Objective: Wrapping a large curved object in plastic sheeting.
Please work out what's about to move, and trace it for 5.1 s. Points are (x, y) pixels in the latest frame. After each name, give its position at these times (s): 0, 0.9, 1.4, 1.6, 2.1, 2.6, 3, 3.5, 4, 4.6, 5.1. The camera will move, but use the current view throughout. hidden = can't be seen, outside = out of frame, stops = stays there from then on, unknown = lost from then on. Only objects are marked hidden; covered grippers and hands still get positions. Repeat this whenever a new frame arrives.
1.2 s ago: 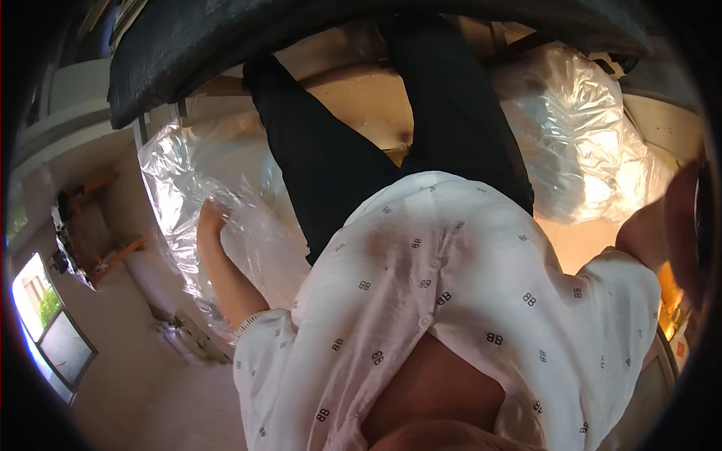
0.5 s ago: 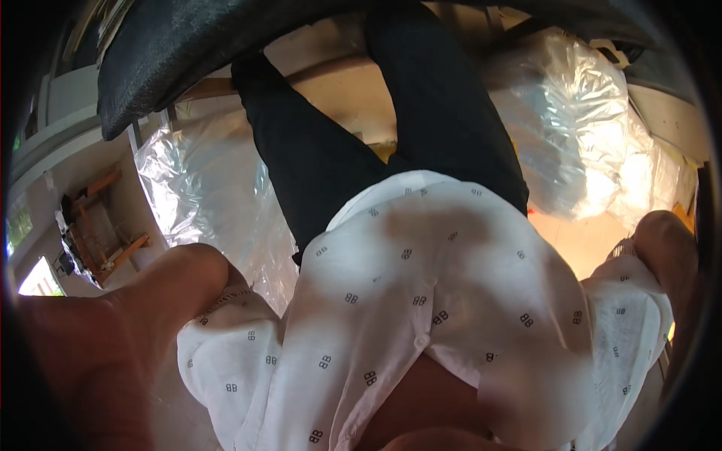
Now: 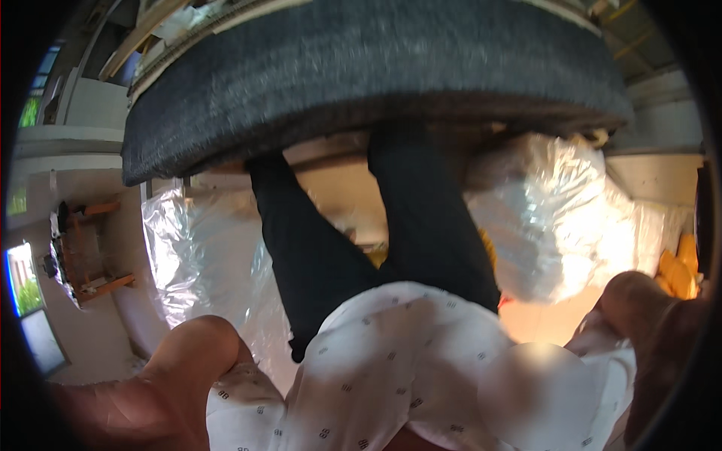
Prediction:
large clear plastic sheet: (541, 214) (541, 214) (541, 214) (545, 214) (537, 217) (549, 217) (598, 212) (482, 143) (412, 137) (388, 140) (386, 146)

